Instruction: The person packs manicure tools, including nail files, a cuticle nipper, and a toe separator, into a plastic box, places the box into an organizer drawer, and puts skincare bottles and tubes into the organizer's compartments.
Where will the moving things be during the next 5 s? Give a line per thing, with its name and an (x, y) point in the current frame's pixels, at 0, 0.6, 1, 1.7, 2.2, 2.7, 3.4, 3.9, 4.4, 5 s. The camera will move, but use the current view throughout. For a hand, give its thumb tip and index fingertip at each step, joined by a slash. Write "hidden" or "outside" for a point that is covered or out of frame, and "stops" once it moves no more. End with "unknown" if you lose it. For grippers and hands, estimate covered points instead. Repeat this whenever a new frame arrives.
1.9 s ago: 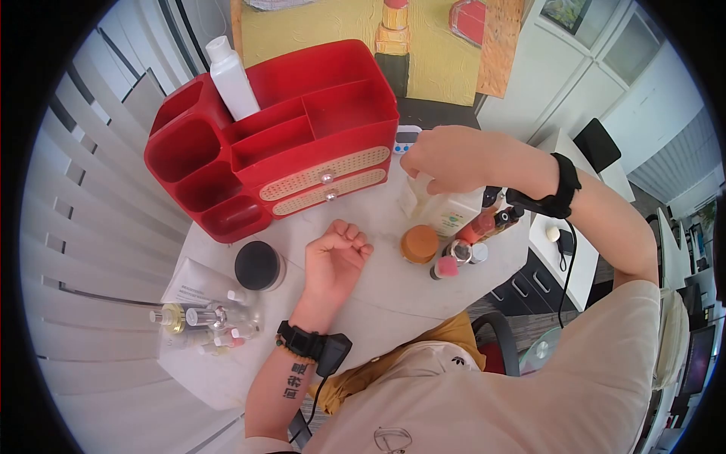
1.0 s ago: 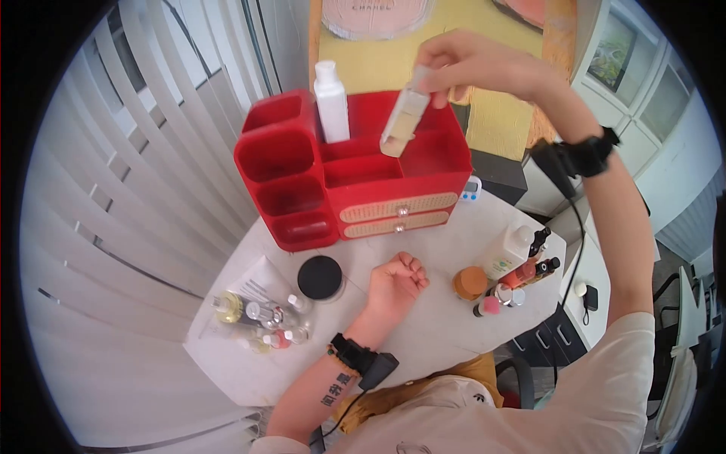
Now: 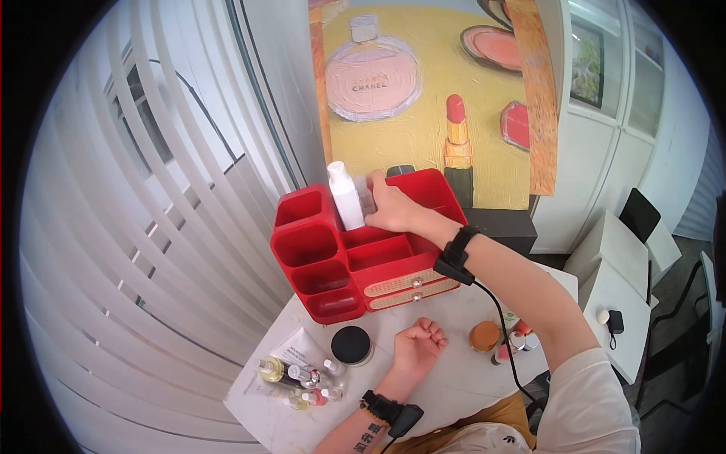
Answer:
right hand: (368, 218)/(371, 184) (369, 220)/(381, 218) stops

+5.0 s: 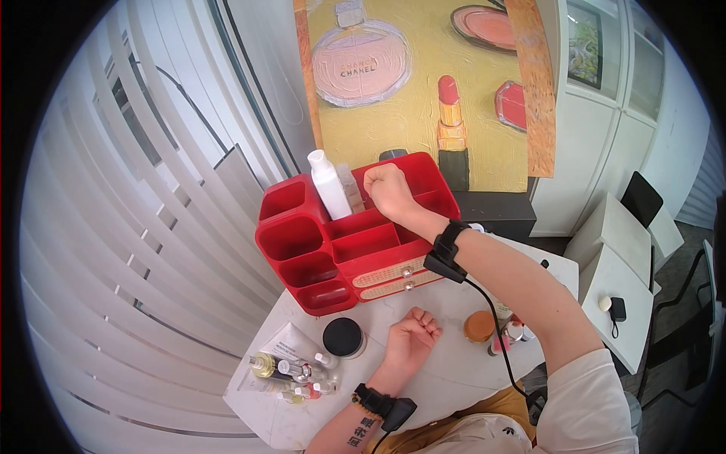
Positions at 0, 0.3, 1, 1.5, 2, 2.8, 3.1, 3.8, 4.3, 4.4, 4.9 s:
left hand: (423, 328)/(416, 320) (428, 329)/(416, 319) (422, 324)/(415, 321) (413, 320)/(415, 320) (412, 321)/(413, 321) (438, 314)/(413, 329) (441, 316)/(415, 329) (435, 314)/(419, 325) (425, 311)/(417, 324) (419, 315)/(417, 324) (366, 298)/(395, 282)
right hand: (375, 186)/(368, 192) (373, 189)/(368, 196) (371, 191)/(366, 198) (371, 192)/(366, 198) (370, 192)/(366, 198) (369, 177)/(368, 185) (444, 134)/(447, 143) outside (379, 450)/(374, 445) (358, 394)/(375, 389) (374, 303)/(395, 307)

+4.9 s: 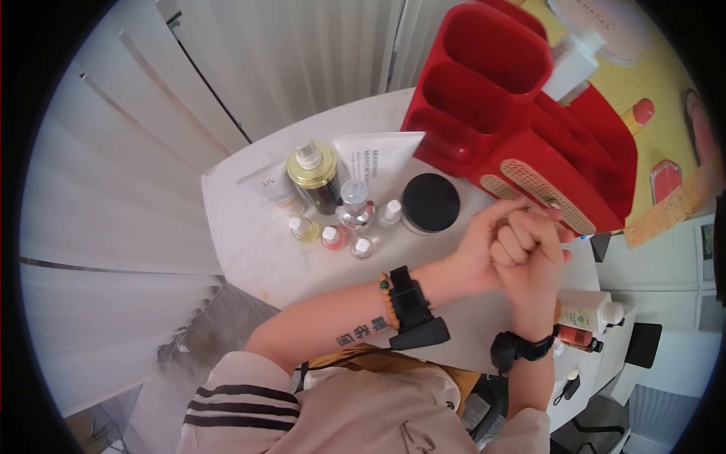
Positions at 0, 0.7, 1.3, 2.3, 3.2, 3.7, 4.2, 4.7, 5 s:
left hand: (519, 197)/(558, 214) (519, 207)/(534, 224) (524, 213)/(530, 230) (518, 209)/(535, 233) (508, 221)/(525, 234) (505, 211)/(494, 232) (470, 198)/(470, 218) (482, 213)/(475, 228) (516, 223)/(510, 236)
right hand: (528, 213)/(540, 238) (538, 221)/(538, 239) (551, 222)/(543, 252) (488, 218)/(478, 240) (522, 219)/(523, 251) (315, 156)/(320, 124) (319, 151)/(324, 141) (401, 23)/(450, 14) (627, 303)/(651, 298)

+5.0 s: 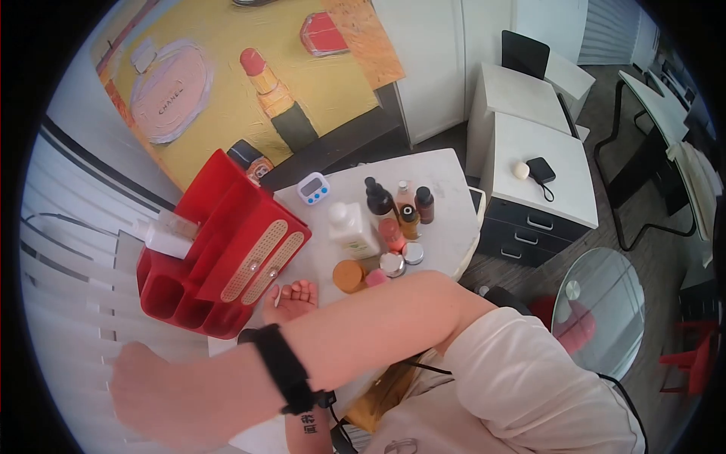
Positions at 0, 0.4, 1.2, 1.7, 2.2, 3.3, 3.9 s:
left hand: (276, 285)/(284, 294) (284, 263)/(290, 272) stops
right hand: (166, 402)/(162, 392) (247, 360)/(234, 333) (183, 148)/(188, 130) (181, 170)/(195, 140) (210, 179)/(216, 150) (230, 155)/(249, 136) (354, 244)/(334, 211)

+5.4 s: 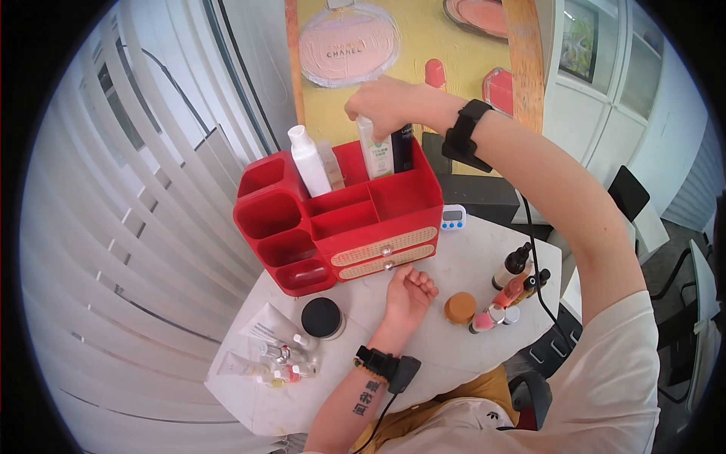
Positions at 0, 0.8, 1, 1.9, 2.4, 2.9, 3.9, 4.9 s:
right hand: (380, 137)/(359, 117) (382, 156)/(367, 146) (379, 151)/(367, 147) (372, 175)/(367, 172) (372, 176)/(369, 173) (369, 184)/(367, 183) (367, 188)/(380, 188) (378, 191)/(370, 180)

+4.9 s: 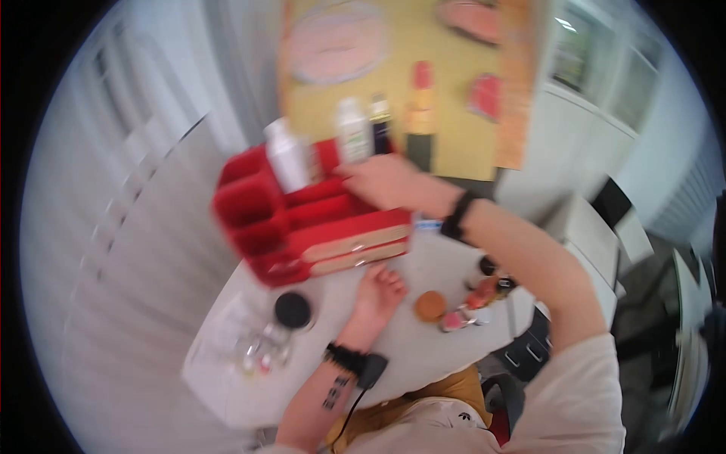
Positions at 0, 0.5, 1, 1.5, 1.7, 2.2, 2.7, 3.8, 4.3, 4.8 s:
white face wash tube: (244, 317) (244, 317) (244, 317) (242, 316) (225, 298) (315, 130) (323, 133) (327, 155) (328, 139) (328, 138)
left hand: (384, 263)/(380, 279) (385, 263)/(386, 274) (384, 274)/(386, 285) (390, 272)/(392, 286) (384, 260)/(394, 267) (383, 261)/(381, 277) stops
right hand: (353, 188)/(346, 177) (322, 231)/(328, 227) (240, 304)/(229, 289) (248, 304)/(247, 301) (230, 282)/(236, 277) (304, 84)/(316, 90) (317, 103)/(328, 91) (308, 117)/(320, 103) (324, 187)/(336, 184) (323, 183)/(325, 176)

